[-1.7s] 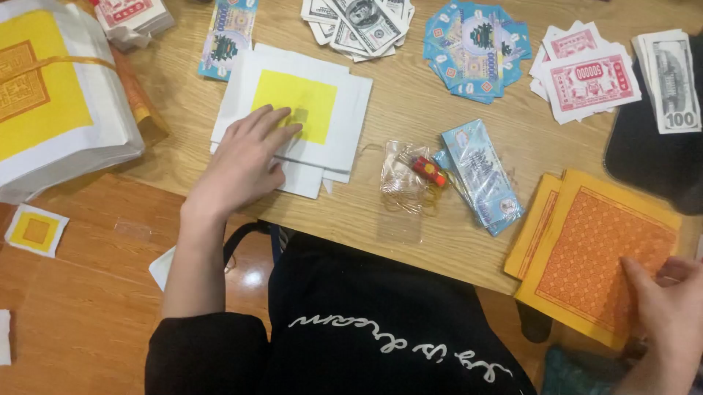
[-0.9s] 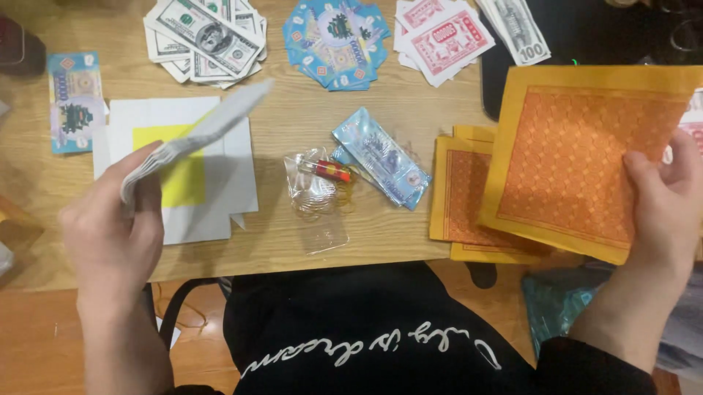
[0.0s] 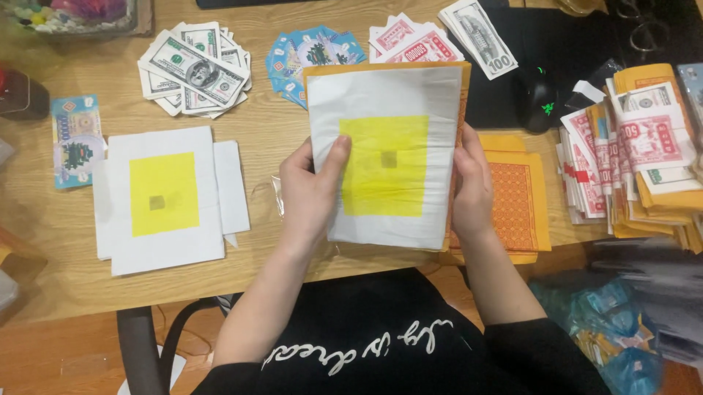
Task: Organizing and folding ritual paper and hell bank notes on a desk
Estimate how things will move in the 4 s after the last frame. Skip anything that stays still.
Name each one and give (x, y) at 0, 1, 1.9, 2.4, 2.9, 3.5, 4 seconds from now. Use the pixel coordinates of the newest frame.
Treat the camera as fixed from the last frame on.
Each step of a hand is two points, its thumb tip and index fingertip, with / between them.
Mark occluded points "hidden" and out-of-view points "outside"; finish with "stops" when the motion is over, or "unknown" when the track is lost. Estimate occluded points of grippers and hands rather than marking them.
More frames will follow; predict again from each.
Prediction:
white joss paper sheaf with yellow square: (384, 162) (392, 235) (385, 234) (418, 249) (261, 188) (226, 184) (235, 154)
orange patterned joss paper sheaf: (459, 137) (363, 176) (387, 195) (388, 227) (226, 192) (191, 189) (211, 184)
blue hell bank note: (319, 55) (319, 55) (319, 55) (319, 55) (319, 55) (303, 72) hidden
left hand: (348, 141)/(340, 164) (346, 228)/(362, 179) (293, 196)/(317, 181) (370, 210)/(388, 204) (216, 194)/(235, 179) (175, 194)/(191, 174) (196, 186)/(206, 167)
right hand: (460, 147)/(450, 111) (424, 204)/(406, 175) (449, 176)/(424, 160) (425, 179)/(399, 184) (366, 65)/(370, 77) (312, 89)/(310, 58) unknown

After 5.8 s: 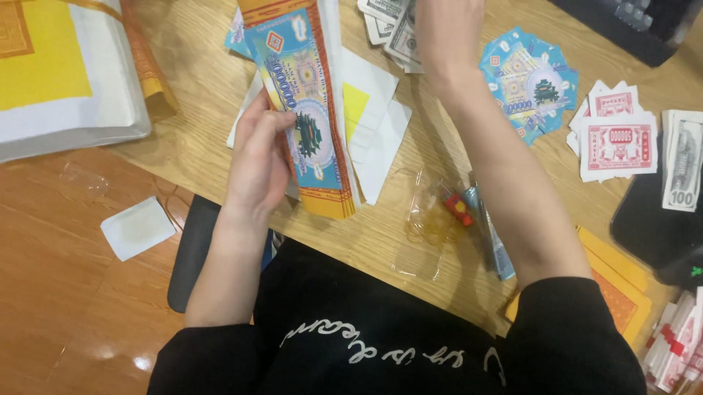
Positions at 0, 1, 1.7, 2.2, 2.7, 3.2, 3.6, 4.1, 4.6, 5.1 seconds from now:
white joss paper sheaf with yellow square: (337, 99) (387, 136) (392, 126) (417, 127) hidden hidden hidden hidden hidden hidden
orange patterned joss paper sheaf: (319, 121) (362, 117) (371, 113) (393, 121) (498, 153) (502, 151) (478, 140) (487, 153) (486, 169) (481, 163)
blue hell bank note: (299, 104) (360, 149) (371, 137) (398, 139) (602, 155) (623, 156) (585, 131) (613, 165) (618, 181) (606, 174)
red and white hell bank note: (618, 146) (618, 146) (623, 154) (663, 123) (558, 212) (564, 211) (563, 171) (564, 191) (555, 200) (544, 200)
left hand: (291, 114)/(294, 77) (343, 161)/(346, 116) (356, 144)/(358, 102) (376, 145)/(379, 114) (504, 161)/(509, 140) (517, 171)/(507, 154) (500, 156)/(486, 123) (511, 184)/(490, 148) (513, 191)/(495, 154) (506, 186)/(498, 148)
right hand: outside (595, 127)/(585, 110) (614, 155)/(638, 139) (677, 124)/(688, 109) (559, 207)/(549, 151) (559, 199)/(548, 145) (494, 262)/(544, 171) (499, 257)/(573, 154) (535, 250)/(574, 148) (590, 215)/(611, 162)

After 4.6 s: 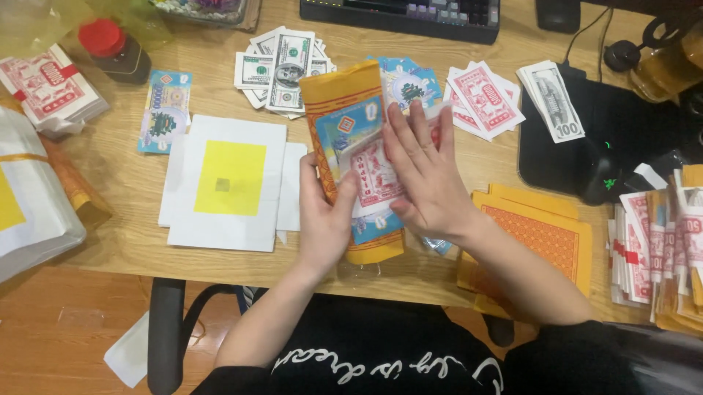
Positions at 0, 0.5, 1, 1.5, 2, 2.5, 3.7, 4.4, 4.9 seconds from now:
white joss paper sheaf with yellow square: hidden hidden hidden (252, 82) (361, 175) (388, 176) (373, 116) (354, 109) (400, 169)
orange patterned joss paper sheaf: (324, 165) (321, 162) (369, 109) (215, 92) (327, 160) (360, 162) (378, 146) (366, 120) (402, 177)
blue hell bank note: (351, 134) (347, 131) (368, 141) (229, 121) (320, 184) (354, 184) (377, 167) hidden hidden
red and white hell bank note: (379, 167) (371, 170) (380, 168) (270, 157) (340, 225) (368, 229) (388, 197) (400, 172) (413, 143)
left hand: (347, 172)/(331, 152) (343, 171)/(333, 147) (358, 174)/(347, 141) (240, 161)/(236, 130) (313, 210)/(319, 181) (344, 206)/(359, 186) (355, 188)/(355, 162) (407, 158)/(400, 159) (263, 195)/(279, 195)
right hand: (384, 210)/(377, 125) (410, 168)/(402, 124) (382, 161)/(397, 142) (390, 208)/(387, 199) (397, 208)/(400, 202) (386, 201)/(383, 208) (390, 180)/(391, 144) (410, 141)/(404, 135) (415, 169)/(430, 146)

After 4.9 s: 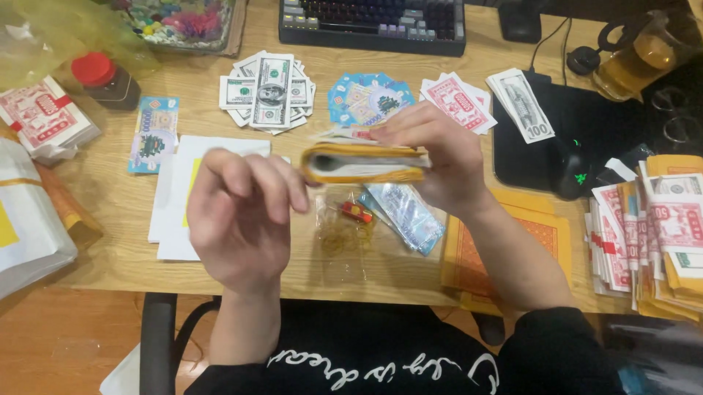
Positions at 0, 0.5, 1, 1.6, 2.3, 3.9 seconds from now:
orange patterned joss paper sheaf: (365, 173) (388, 70) (371, 71) (368, 114) (322, 145) hidden
blue hell bank note: hidden (385, 86) (368, 90) (369, 137) (332, 163) hidden
red and white hell bank note: (357, 135) (373, 134) (368, 138) (375, 176) (376, 192) hidden
thin yellow rubber band: hidden (369, 142) (363, 144) (372, 178) hidden hidden
white joss paper sheaf with yellow square: (192, 181) (192, 181) (192, 181) (192, 181) (192, 181) (233, 183)
left hand: (231, 187)/(246, 189) (332, 159)/(319, 109) (336, 156)/(317, 113) (352, 151)/(354, 135) (331, 168)/(325, 152) (179, 199)/(185, 190)
right hand: (376, 165)/(387, 143) (396, 114)/(398, 93) (374, 143)/(396, 169) (381, 163)/(370, 149) (384, 214)/(382, 193) outside

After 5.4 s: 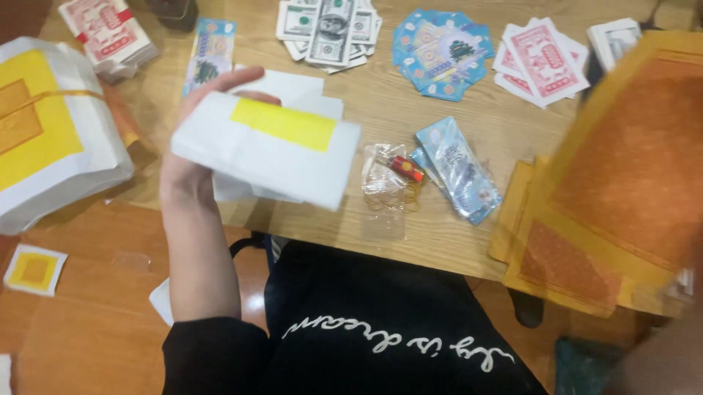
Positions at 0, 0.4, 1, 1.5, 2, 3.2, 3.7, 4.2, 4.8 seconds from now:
white joss paper sheaf with yellow square: (269, 143) (448, 266) (461, 164) (461, 164) (458, 162) (471, 207) (483, 158) hidden hidden
orange patterned joss paper sheaf: (637, 165) (503, 155) (566, 122) (562, 126) (555, 123) (489, 159) (493, 76) (477, 239) (335, 175)
left hand: (254, 102)/(268, 78) (460, 219)/(474, 204) (430, 135)/(422, 141) (431, 140)/(413, 149) (425, 142)/(405, 147) (439, 182)/(453, 165) (407, 155)/(417, 137) (399, 199)/(440, 191) (324, 163)/(343, 162)
right hand: (700, 192)/(688, 231) (540, 189)/(582, 131) (498, 193)/(515, 137) (510, 190)/(513, 137) (503, 180)/(516, 142) (525, 181)/(493, 167) (552, 161)/(540, 130) (549, 182)/(513, 196) (463, 65)/(447, 47)

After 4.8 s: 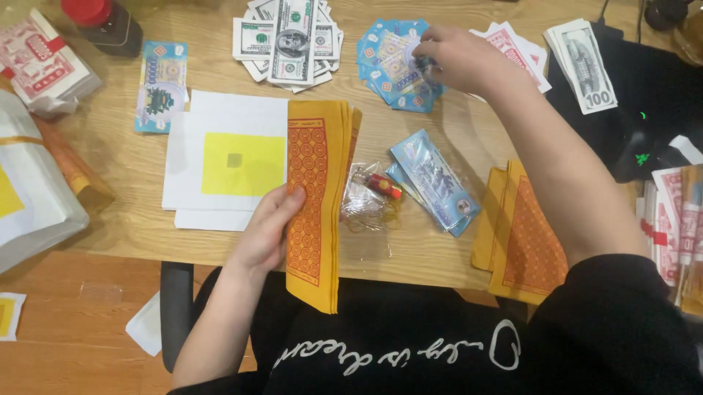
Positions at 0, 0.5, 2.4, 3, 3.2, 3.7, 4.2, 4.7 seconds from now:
white joss paper sheaf with yellow square: hidden hidden hidden (237, 57) (234, 78) (240, 74) hidden hidden
orange patterned joss paper sheaf: (316, 203) (311, 193) (182, 102) (271, 97) (279, 125) (292, 125) (309, 136) (385, 103)
blue hell bank note: (409, 68) (401, 60) (199, 155) (285, 158) (287, 174) (287, 167) (298, 164) (401, 108)
imitation hundred-dollar note: (293, 41) (293, 41) hidden (304, 111) (330, 158) (328, 156) (340, 161) hidden
red and white hell bank note: (514, 53) (514, 53) (514, 53) (514, 53) (514, 53) (502, 48) (538, 24) (431, 171)
left hand: (303, 192)/(322, 186) (298, 178)/(320, 176) (196, 162)/(199, 138) (276, 163)/(276, 136) (283, 177)/(282, 150) (283, 171)/(286, 148) (292, 169)/(296, 141) (379, 149)/(386, 129)

